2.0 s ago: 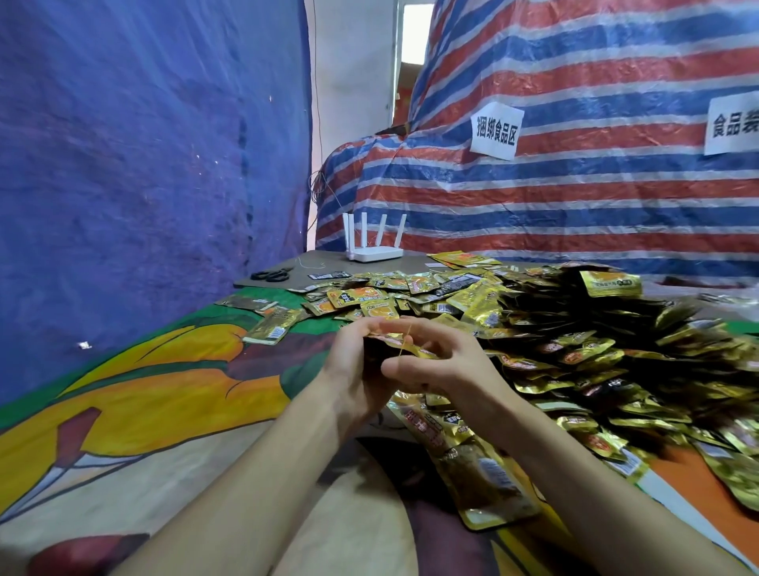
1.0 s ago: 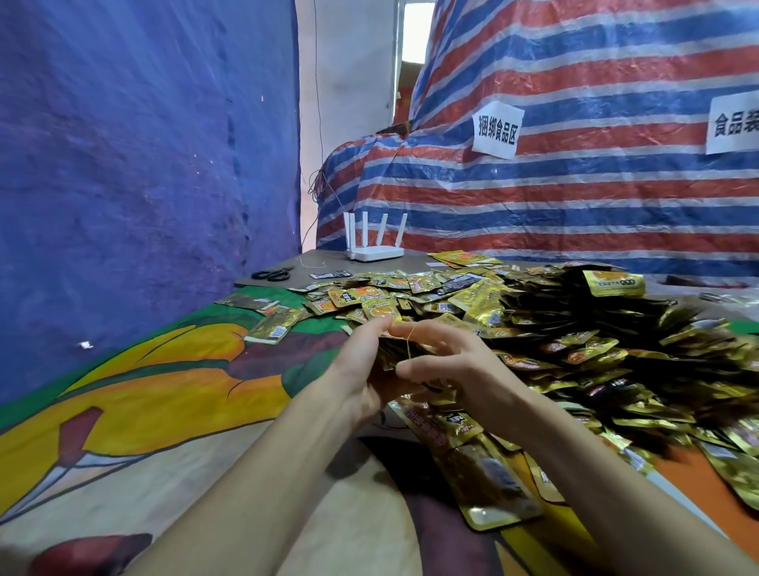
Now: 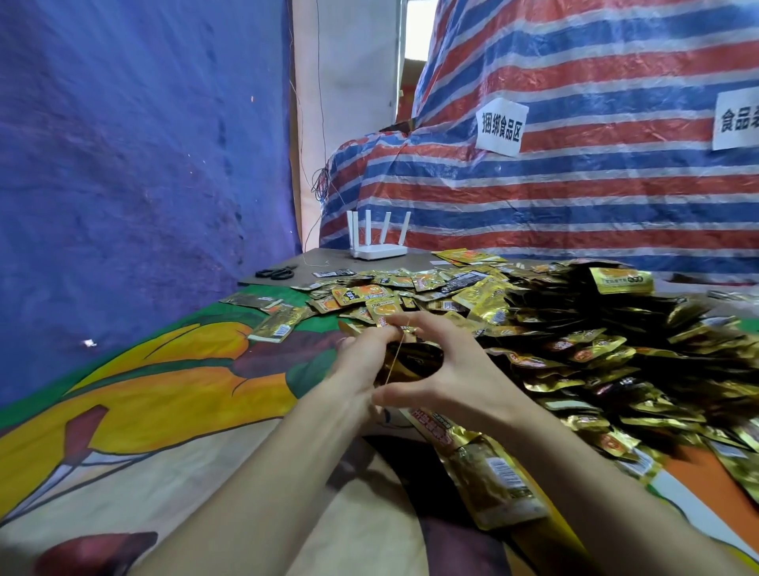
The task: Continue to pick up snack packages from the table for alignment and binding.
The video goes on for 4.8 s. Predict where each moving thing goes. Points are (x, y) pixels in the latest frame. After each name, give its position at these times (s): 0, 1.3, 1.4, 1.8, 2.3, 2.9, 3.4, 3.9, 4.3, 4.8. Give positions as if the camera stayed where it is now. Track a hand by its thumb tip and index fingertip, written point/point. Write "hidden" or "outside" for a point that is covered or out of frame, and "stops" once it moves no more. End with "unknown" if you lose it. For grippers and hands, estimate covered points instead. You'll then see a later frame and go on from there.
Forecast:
bundle of gold snack packets: (403, 354) (418, 338) (405, 342) (395, 338) (453, 315) (461, 331) (461, 331) hidden hidden hidden
bundle of gold snack packets: hidden hidden hidden hidden hidden hidden hidden (381, 333) (355, 348) (328, 358)
left hand: (404, 335)/(395, 339) (406, 326)/(424, 325) (406, 327)/(416, 324) (418, 325)/(388, 322) (359, 312)/(365, 325) (397, 315)/(363, 303) (410, 317)/(353, 298) (393, 327)/(362, 313) (379, 331)/(368, 333) (342, 334)/(339, 330)
right hand: (377, 401)/(382, 319) (452, 302)/(422, 324) (420, 307)/(407, 332) (374, 385)/(393, 336) (449, 316)/(469, 289) (431, 303)/(440, 269) (423, 319)/(433, 305) (432, 294)/(426, 291) (417, 314)/(413, 306) (382, 265)/(385, 279)

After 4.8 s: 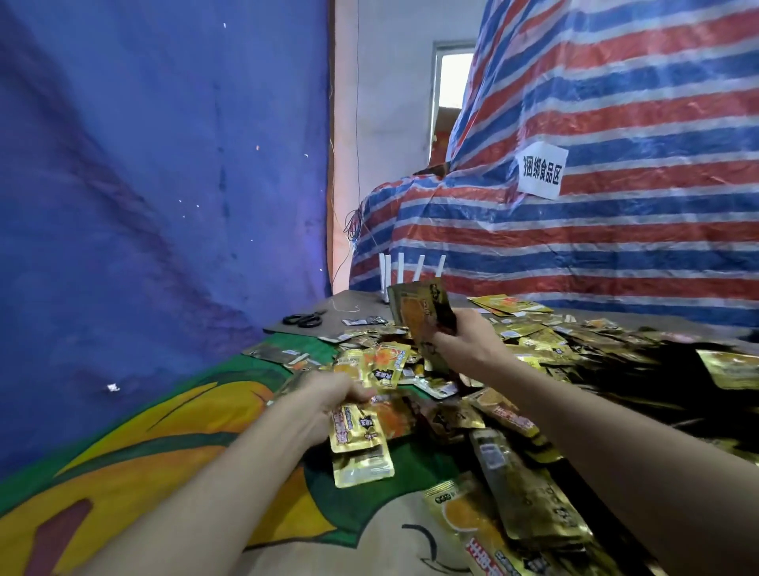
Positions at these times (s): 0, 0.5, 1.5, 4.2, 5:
bundle of gold snack packets: (356, 437) (409, 397) (438, 462) (415, 436) (418, 431)
left hand: (373, 409)/(369, 402) (380, 384)/(365, 364) (448, 481)/(432, 420) (450, 453)/(457, 401) (454, 460)/(455, 397)
right hand: (422, 327)/(425, 343) (446, 379)/(458, 397) (517, 382)/(470, 420) outside (625, 476)/(640, 493)

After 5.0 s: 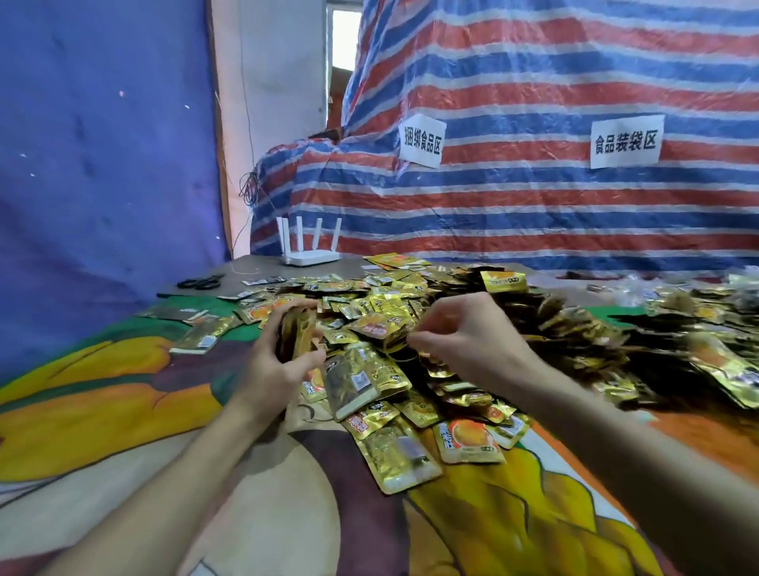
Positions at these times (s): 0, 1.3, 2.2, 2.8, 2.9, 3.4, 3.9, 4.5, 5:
bundle of gold snack packets: (295, 336) (290, 370) (292, 343) (298, 349) (299, 347) (390, 282) (375, 298) (402, 307) (402, 307)
thin yellow rubber band: (406, 348) (345, 328) (275, 356) hidden hidden hidden hidden hidden hidden
left hand: (323, 353)/(319, 309) (317, 344)/(332, 341) (274, 304)/(313, 327) (286, 310)/(326, 318) (303, 308)/(330, 329) (293, 349)/(297, 349) (328, 341)/(324, 338) (299, 323)/(268, 293) (284, 320)/(277, 310)
right hand: (411, 335)/(416, 342) (332, 327)/(324, 291) (264, 377)/(281, 326) (284, 345)/(296, 342) (287, 356)/(295, 343) (381, 285)/(395, 292) (374, 292)/(381, 286) (336, 316)/(345, 303) (344, 308)/(342, 302)

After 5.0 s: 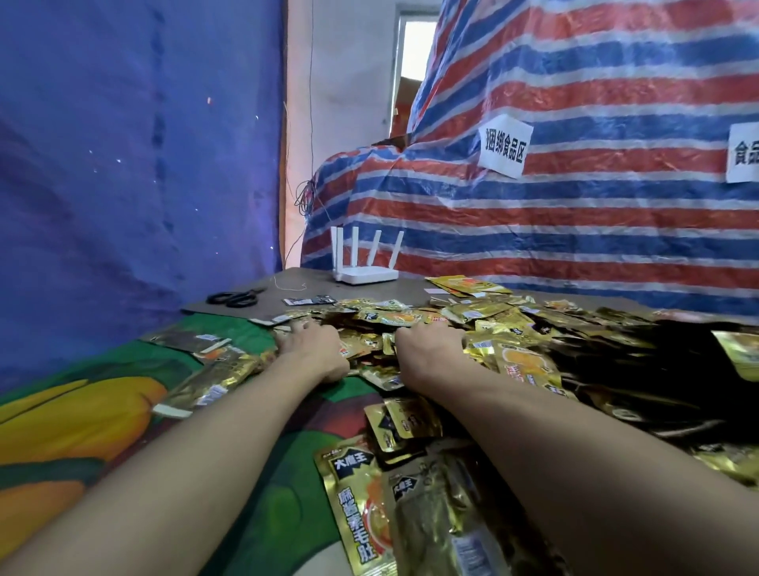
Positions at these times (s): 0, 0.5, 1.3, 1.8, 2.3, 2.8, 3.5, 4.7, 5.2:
bundle of gold snack packets: hidden (344, 351) (438, 398) (442, 481) (434, 476) (446, 497) (400, 546) (494, 437) (503, 522)
left hand: (328, 363)/(320, 346) (329, 370)/(333, 336) (403, 472)/(407, 480) (492, 489)/(462, 440) (451, 458)/(438, 428) (486, 481)/(419, 421) (480, 530)/(452, 445) (551, 492)/(546, 489) (512, 565)/(556, 575)
right hand: (416, 357)/(412, 345) (406, 342)/(391, 338) (536, 378)/(531, 337) (449, 450)/(473, 410) (451, 478)/(455, 407) (471, 474)/(461, 412) (402, 553)/(383, 431) (543, 543)/(522, 392) outside

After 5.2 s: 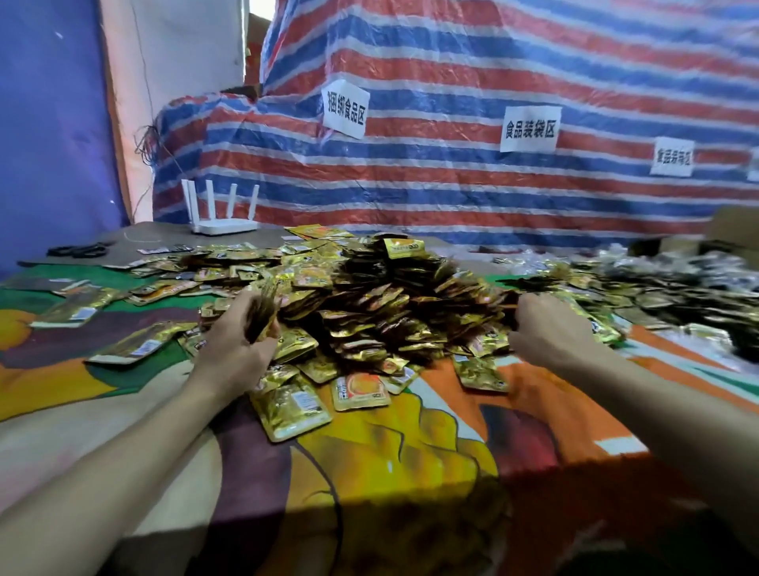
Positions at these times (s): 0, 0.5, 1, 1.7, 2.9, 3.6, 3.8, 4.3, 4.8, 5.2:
bundle of gold snack packets: (261, 315) (263, 320) (234, 322) (219, 321) (172, 308) (208, 301) (212, 300) (327, 244) (311, 261) (326, 270)
thin yellow rubber band: hidden hidden (484, 301) (244, 302) (214, 317) hidden hidden hidden hidden hidden
left hand: (272, 337)/(275, 323) (273, 341)/(280, 322) (265, 323)/(266, 305) (246, 326)/(253, 319) (194, 292)/(211, 276) (224, 285)/(260, 276) (236, 288)/(266, 292) (172, 282)/(211, 299) (236, 291)/(236, 308) (156, 281)/(131, 270)
right hand: (519, 329)/(521, 323) (589, 353)/(588, 352) (493, 293)/(489, 296) (247, 295)/(247, 295) (192, 343)/(208, 290) (207, 337)/(227, 281) (206, 330)/(230, 285) (320, 234)/(340, 222) (297, 266)/(316, 258) (231, 269)/(237, 250)

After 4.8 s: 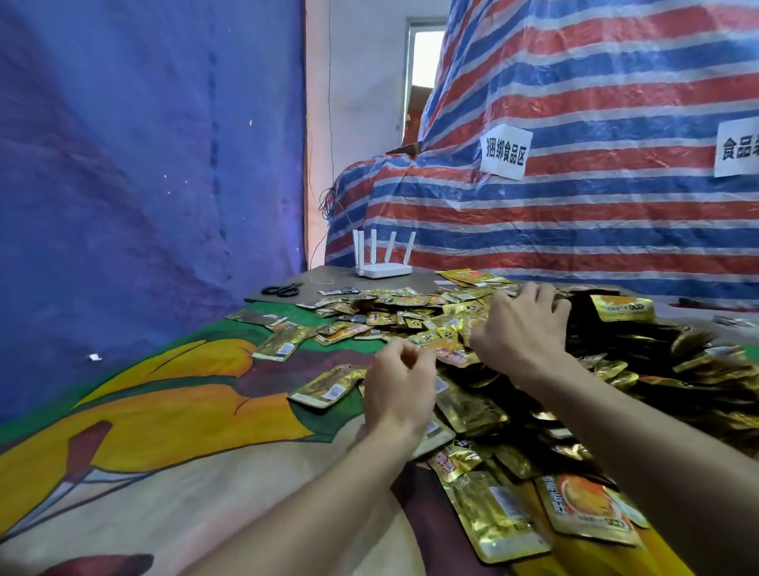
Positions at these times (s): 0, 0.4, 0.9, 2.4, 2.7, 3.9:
bundle of gold snack packets: (498, 318) (517, 331) stops
bundle of gold snack packets: hidden hidden hidden (373, 323) (387, 337) (409, 378)
left hand: (425, 349)/(425, 369) (344, 327)/(324, 315) (358, 336)/(341, 328) (360, 329)/(319, 314) (378, 339)/(371, 302) (430, 417)/(413, 324)
right hand: (483, 324)/(502, 314) (410, 321)/(415, 301) (401, 327)/(411, 313) (433, 280)/(437, 292) (431, 316)/(427, 335) (416, 317)/(389, 334)

